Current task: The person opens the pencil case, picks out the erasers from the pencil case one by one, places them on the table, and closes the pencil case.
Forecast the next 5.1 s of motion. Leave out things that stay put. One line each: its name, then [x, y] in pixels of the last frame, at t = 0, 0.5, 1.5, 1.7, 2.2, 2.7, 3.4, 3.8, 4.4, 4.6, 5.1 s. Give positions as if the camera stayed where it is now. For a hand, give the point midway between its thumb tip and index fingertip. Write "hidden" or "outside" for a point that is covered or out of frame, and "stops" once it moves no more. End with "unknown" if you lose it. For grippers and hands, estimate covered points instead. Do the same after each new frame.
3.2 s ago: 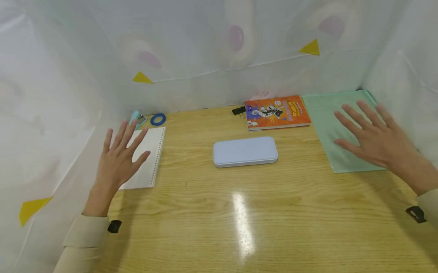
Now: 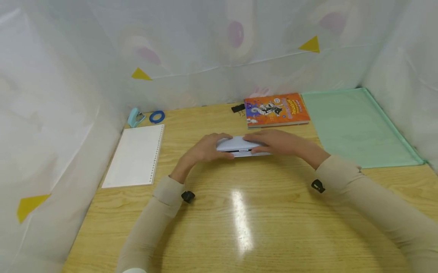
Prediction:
light pink eraser: hidden hidden [259, 142] [259, 142] [259, 142] [259, 141] [269, 140] [279, 134] stops
left hand: [236, 146] [234, 152] [223, 151] stops
right hand: [250, 145] [258, 149] [272, 120] [271, 123] [266, 139] [263, 141] [275, 136] [284, 131] [288, 130] [278, 131] [251, 142]

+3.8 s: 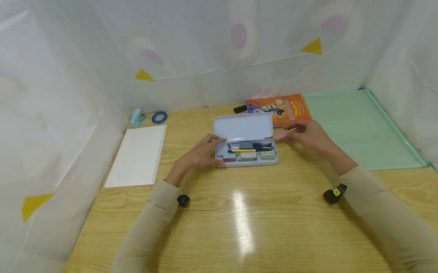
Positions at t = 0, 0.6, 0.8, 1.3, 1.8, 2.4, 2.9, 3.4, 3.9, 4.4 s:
dark grey-blue eraser: [246, 145] [246, 145] [246, 145] [246, 145] [245, 144] [264, 141] [272, 140] [291, 132] [302, 133] hidden
right hand: [287, 132] [290, 131] [280, 132] [253, 143] [250, 144] [267, 135] [276, 138] [296, 130] [309, 129] [283, 144]

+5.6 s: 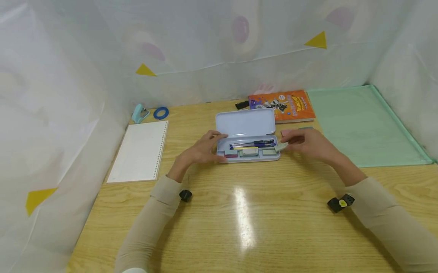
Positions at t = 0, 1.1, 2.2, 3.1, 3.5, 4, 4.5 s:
small pale green eraser: [281, 146] [293, 141] hidden hidden hidden hidden [291, 142]
small pale green eraser: [269, 152] [269, 152] [269, 152] [268, 154] [268, 154] [276, 142] [301, 133]
right hand: [286, 145] [300, 137] [275, 151] [273, 155] [272, 154] [280, 144] [305, 131]

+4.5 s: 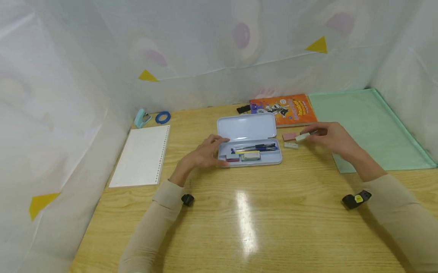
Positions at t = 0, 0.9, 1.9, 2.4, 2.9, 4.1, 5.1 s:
small pale green eraser: [302, 136] [310, 142] stops
white eraser: [252, 155] [252, 155] [252, 155] [255, 154] [272, 146] [313, 149] [314, 149]
right hand: [306, 135] [314, 138] [258, 155] [261, 154] [278, 144] [321, 142] [256, 157]

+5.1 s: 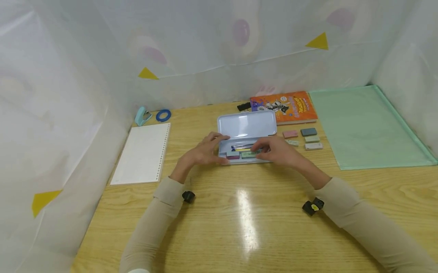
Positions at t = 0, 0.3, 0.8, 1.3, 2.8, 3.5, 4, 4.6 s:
green eraser in printed wrapper: [248, 155] [247, 156] [247, 157] [252, 154] [291, 147] stops
right hand: [256, 154] [256, 157] [255, 156] [257, 149] [300, 144] [294, 140] [247, 151] [237, 155]

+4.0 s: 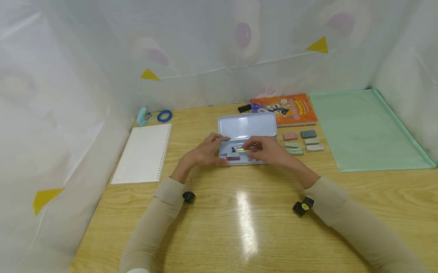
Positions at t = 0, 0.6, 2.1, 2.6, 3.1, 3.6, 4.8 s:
light blue eraser: [233, 155] [233, 155] [297, 151] [295, 158] stops
right hand: [248, 152] [237, 156] [304, 150] [302, 157] [279, 147] [240, 157] [238, 154]

